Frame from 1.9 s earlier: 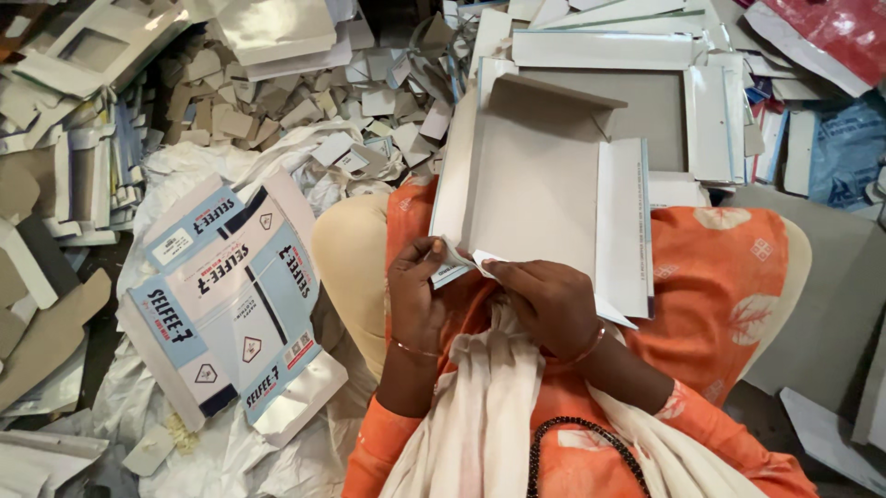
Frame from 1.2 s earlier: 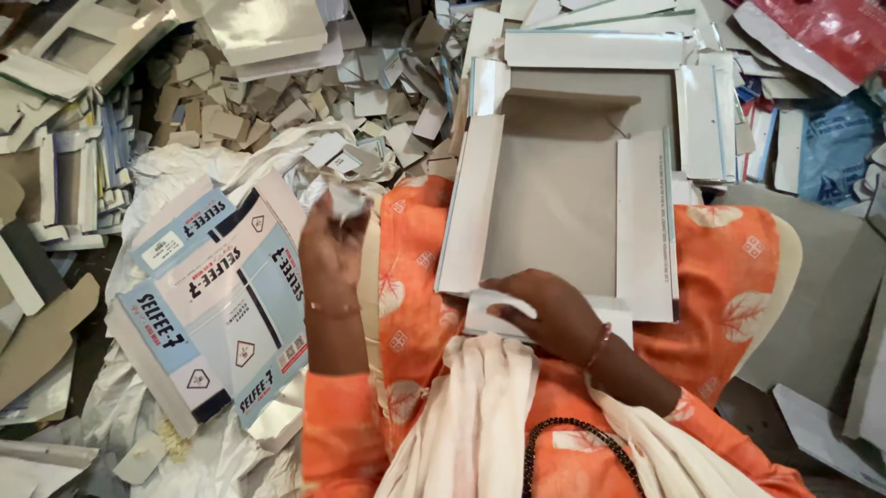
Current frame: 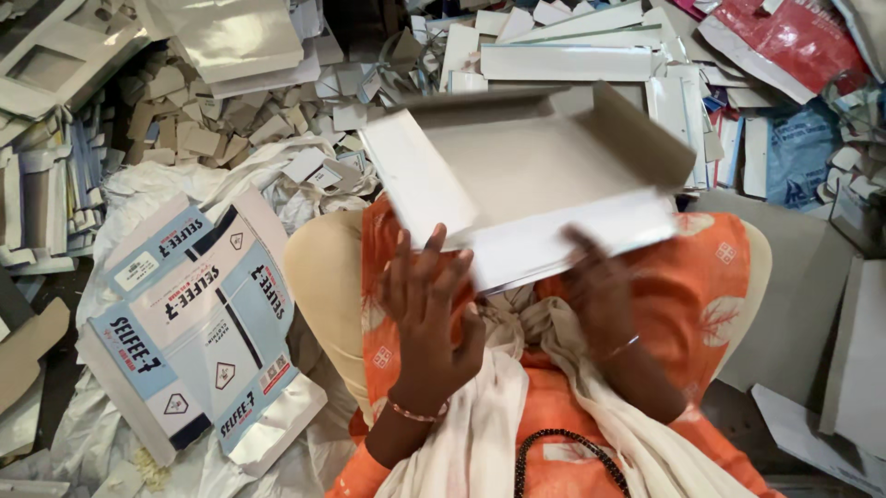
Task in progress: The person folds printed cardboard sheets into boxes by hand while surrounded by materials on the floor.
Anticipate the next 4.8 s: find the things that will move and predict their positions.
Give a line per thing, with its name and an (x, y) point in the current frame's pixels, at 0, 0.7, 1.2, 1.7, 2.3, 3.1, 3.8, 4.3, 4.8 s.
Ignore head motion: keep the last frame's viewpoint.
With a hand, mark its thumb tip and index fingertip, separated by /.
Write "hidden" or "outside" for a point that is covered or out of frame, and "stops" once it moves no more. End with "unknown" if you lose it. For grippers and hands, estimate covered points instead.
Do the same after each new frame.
blue and white printed cardboard box sheet: (523, 177) (475, 227) (471, 222) (449, 173) (528, 165) (587, 179) (598, 214) (588, 182) (562, 142)
left hand: (472, 309)/(467, 251) (516, 326)/(528, 276) (491, 284)/(511, 281) (496, 224)/(482, 235) (569, 286)/(600, 231) (601, 292)/(626, 261) (608, 277)/(615, 263) (565, 264)/(563, 251) (486, 226)/(474, 230)
right hand: (572, 255)/(562, 235) (606, 292)/(594, 251) (591, 311)/(585, 293) (570, 312)/(552, 299) (570, 284)/(566, 274) (625, 294)/(631, 276) (629, 277)/(643, 269) outside (624, 269)/(681, 215)

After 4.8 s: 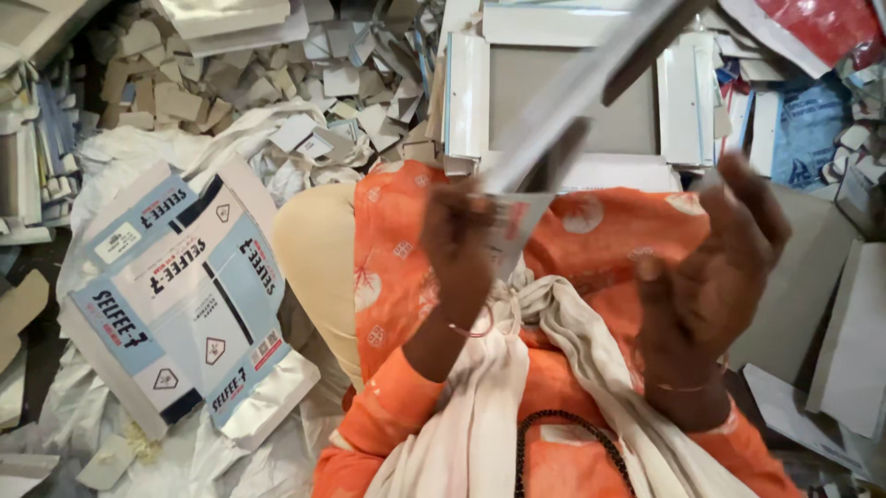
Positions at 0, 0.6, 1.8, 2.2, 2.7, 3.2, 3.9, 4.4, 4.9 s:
blue and white printed cardboard box sheet: (574, 111) (541, 154) (561, 155) (557, 158) (545, 191) (525, 197) (501, 189) (560, 134) (655, 89)
left hand: (489, 201)/(476, 205) (438, 234)/(452, 225) (537, 261)/(529, 247) (486, 257)/(497, 250) (527, 352)/(509, 323) (560, 320)/(565, 245) (400, 228)/(366, 190) (411, 235)/(402, 193) (401, 193)/(428, 176)
right hand: (642, 252)/(712, 195) (574, 240)/(568, 215) (598, 268)/(591, 254) (611, 267)/(620, 243) (635, 258)/(617, 239) (644, 266)/(687, 230) (631, 237)/(644, 219) (729, 210)/(735, 183) (572, 276)/(525, 239)

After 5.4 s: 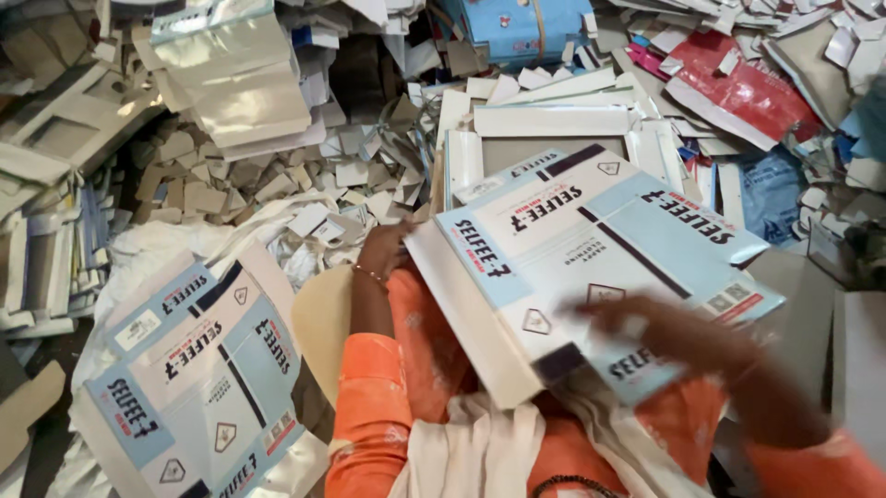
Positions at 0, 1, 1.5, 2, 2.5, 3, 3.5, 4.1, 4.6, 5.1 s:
blue and white printed cardboard box sheet: (581, 256) (579, 236) (555, 199) (540, 208) (540, 207) (530, 210) (531, 207) (512, 205) (499, 206) (488, 216)
left hand: (407, 214)/(416, 227) (419, 149)/(441, 172) (407, 115)/(401, 106) (402, 179)/(386, 183) (448, 220)/(446, 231) (441, 256)/(421, 235) (573, 349)/(557, 282) (524, 345)/(546, 304) (503, 346)/(507, 324) (589, 300)/(590, 270)
right hand: (606, 342)/(565, 315) (735, 296)/(713, 235) (710, 196)/(718, 189) (641, 198)/(636, 185) (646, 193)/(641, 182) (642, 204)/(634, 184) (641, 209)/(636, 191) (607, 208)/(614, 191) (596, 230)/(588, 200) (544, 191)/(536, 165)

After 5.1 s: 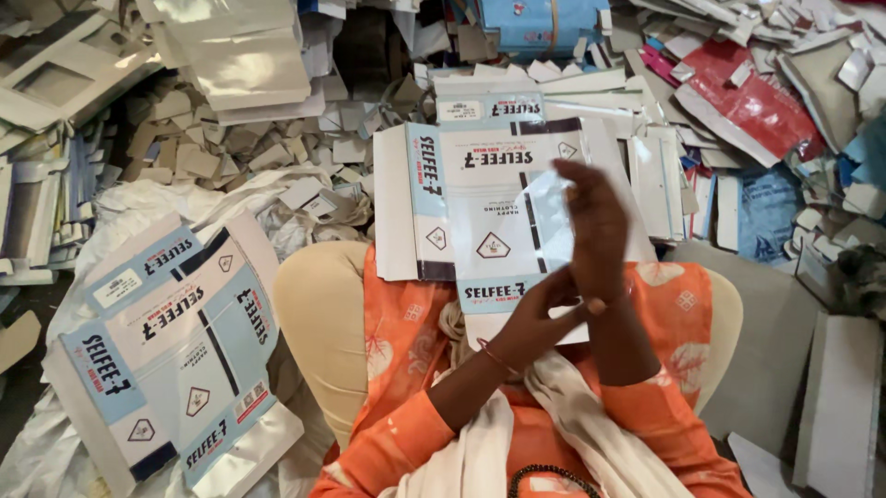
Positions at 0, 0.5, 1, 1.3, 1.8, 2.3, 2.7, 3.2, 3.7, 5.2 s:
blue and white printed cardboard box sheet: (509, 208) (509, 208) (509, 208) (509, 208) (509, 208) (508, 210) (507, 164) (181, 251) (197, 363) (206, 349)
grey cardboard box with white flaps: hidden hidden hidden hidden hidden hidden hidden (557, 188) (557, 188) (578, 176)
left hand: (592, 311)/(594, 281) (625, 393)/(632, 337) (568, 361)/(559, 319) (299, 420)/(396, 328) (415, 195)/(405, 186) (397, 232)/(381, 232) (399, 232)/(378, 199) outside (110, 487)/(90, 482) (397, 254)/(383, 250)
right hand: (561, 195)/(555, 168) (674, 206)/(676, 208) (650, 262)/(638, 242) (451, 418)/(426, 359) (550, 248)/(559, 215) (642, 237)/(657, 222) (675, 204)/(682, 182) (442, 286)/(437, 236) (467, 305)/(438, 283) (581, 254)/(563, 211)

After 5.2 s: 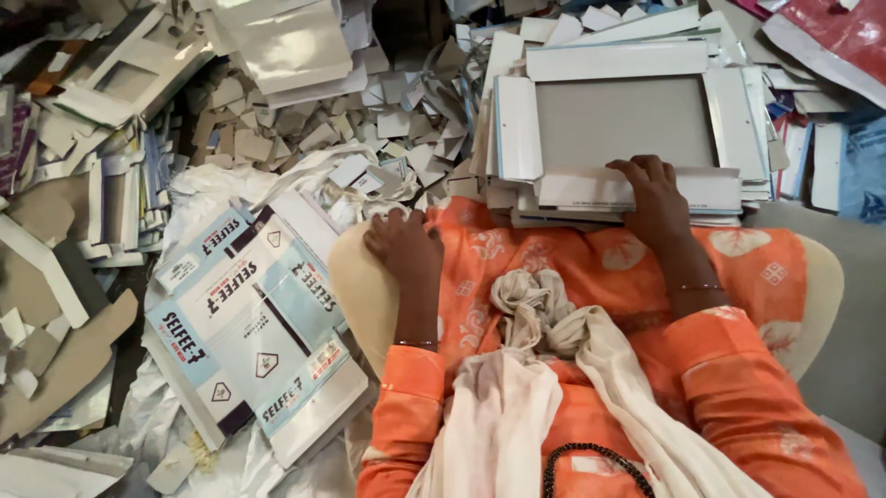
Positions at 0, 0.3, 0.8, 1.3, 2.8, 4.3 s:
grey cardboard box with white flaps: (623, 127) (634, 116) (616, 139) (546, 157) (544, 141) (541, 165)
left hand: (435, 225)/(421, 222) (384, 207)/(378, 208) (415, 198)/(396, 183) (534, 256)/(520, 218) (526, 257)/(534, 250) (522, 290)/(521, 280)
right hand: (634, 215)/(612, 168) (635, 204)/(623, 154) (679, 178)/(696, 169) (713, 175)/(726, 182) (674, 184)/(677, 179) (601, 294)/(571, 274)

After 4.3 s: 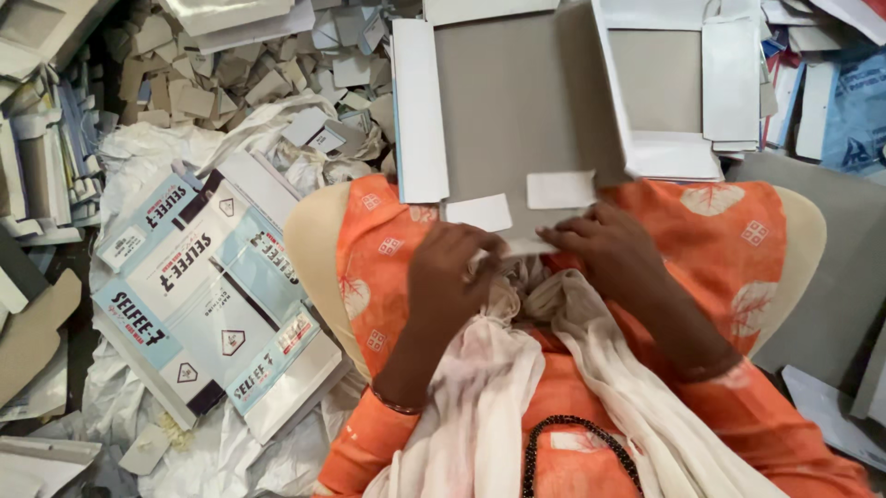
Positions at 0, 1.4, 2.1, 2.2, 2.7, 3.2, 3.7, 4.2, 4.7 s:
grey cardboard box with white flaps: (512, 118) (518, 149) (519, 154) (523, 155) (522, 150) (521, 145) (518, 150) (506, 149) (498, 148)
small white cardboard tab: (478, 213) (532, 225) (217, 240) (232, 187) hidden hidden hidden hidden hidden
small white cardboard tab: (561, 190) (524, 226) (213, 241) (228, 189) hidden hidden hidden hidden hidden
left hand: (493, 259)/(491, 248) (534, 249)/(522, 223) (226, 245)/(212, 236) (239, 197)/(226, 187) (562, 246)/(558, 196) (603, 276)/(577, 201) (597, 305)/(587, 230) (596, 296)/(580, 221) (597, 290)/(580, 217)
right hand: (576, 256)/(546, 235) (546, 239)/(537, 219) (571, 251)/(577, 227) (572, 258)/(575, 229) (588, 260)/(596, 234) (618, 214)/(625, 183) (604, 220)/(612, 209) (597, 208)/(615, 185) (606, 199)/(613, 191)

